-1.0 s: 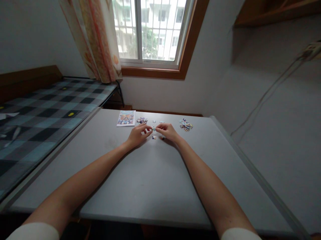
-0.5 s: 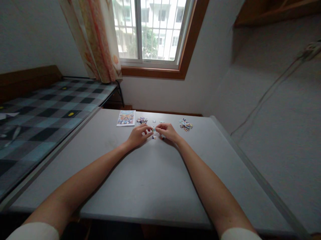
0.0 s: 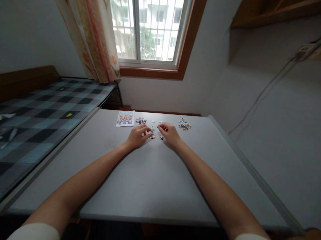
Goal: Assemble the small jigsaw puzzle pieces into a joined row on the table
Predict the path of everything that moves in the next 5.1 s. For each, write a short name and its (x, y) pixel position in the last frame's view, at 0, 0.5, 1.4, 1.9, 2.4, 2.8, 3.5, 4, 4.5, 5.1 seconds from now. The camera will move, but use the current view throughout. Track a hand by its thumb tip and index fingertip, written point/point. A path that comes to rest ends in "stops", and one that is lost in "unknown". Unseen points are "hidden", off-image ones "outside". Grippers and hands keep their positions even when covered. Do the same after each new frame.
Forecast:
small teal jigsaw piece: (157, 128) (155, 133) (154, 135) (155, 133) stops
right hand: (158, 127)/(157, 130) (156, 134)/(156, 136) (156, 135)/(155, 138) (156, 134)/(156, 138) (157, 134)/(156, 137) (157, 133)/(157, 136) (157, 134)/(155, 132) stops

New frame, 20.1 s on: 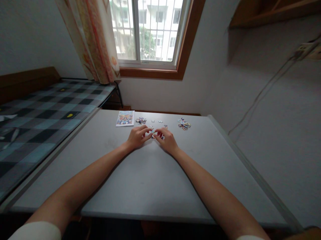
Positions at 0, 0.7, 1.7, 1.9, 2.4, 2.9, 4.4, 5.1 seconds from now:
small teal jigsaw piece: (153, 131) (154, 130) (161, 125) (173, 121) (171, 122) stops
right hand: (154, 135)/(154, 133) (155, 134)/(156, 132) (163, 128)/(163, 127) (173, 123)/(173, 122) stops

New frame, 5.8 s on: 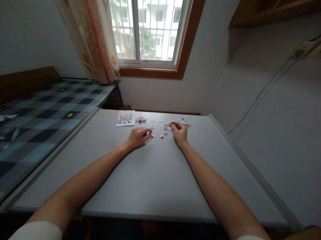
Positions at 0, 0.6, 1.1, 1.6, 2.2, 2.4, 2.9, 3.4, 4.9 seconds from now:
small teal jigsaw piece: (170, 125) (155, 132) (155, 133) (154, 133) (154, 131) (154, 131) (154, 131) (154, 132) (163, 127)
right hand: (171, 124)/(170, 123) (157, 133)/(156, 132) (157, 132)/(155, 132) (157, 133)/(155, 133) (173, 124)/(171, 124) (171, 125)/(169, 124) (156, 135)/(155, 133) (157, 135)/(155, 133) (165, 129)/(164, 128)

